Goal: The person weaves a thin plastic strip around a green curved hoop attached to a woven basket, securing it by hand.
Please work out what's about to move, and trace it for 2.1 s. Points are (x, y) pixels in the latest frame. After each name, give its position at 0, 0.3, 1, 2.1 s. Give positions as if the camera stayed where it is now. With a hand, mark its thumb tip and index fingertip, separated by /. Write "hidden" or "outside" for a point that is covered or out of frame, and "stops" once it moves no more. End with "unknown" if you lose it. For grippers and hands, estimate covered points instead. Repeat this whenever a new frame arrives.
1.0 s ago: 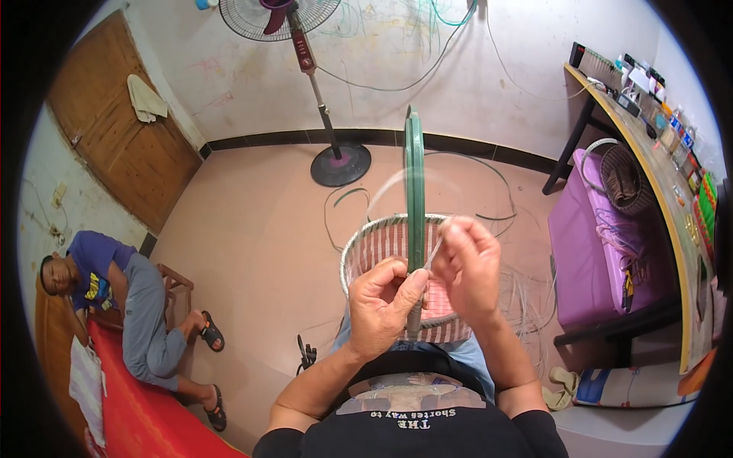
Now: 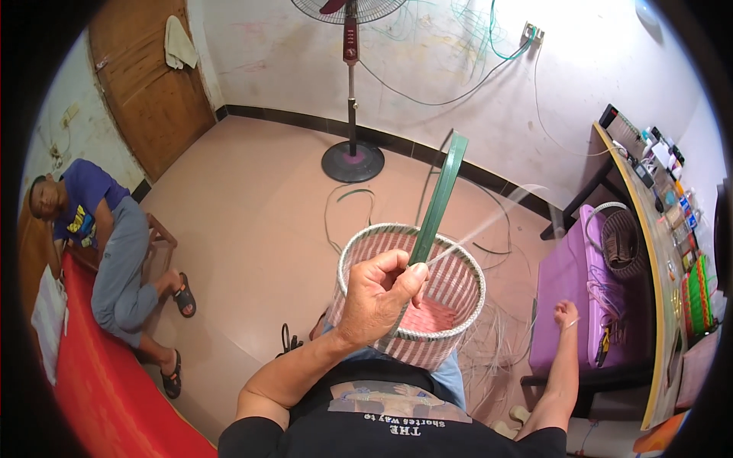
thin pale plastic strip: (481, 228) (458, 251) (494, 262) (365, 238)
left hand: (423, 267)/(423, 282) (427, 268)/(429, 280) (425, 276)/(426, 289) (406, 277)/(404, 261)
right hand: (560, 296)/(562, 298) (491, 277)/(483, 276) (589, 260)/(580, 266) (438, 268)/(423, 280)

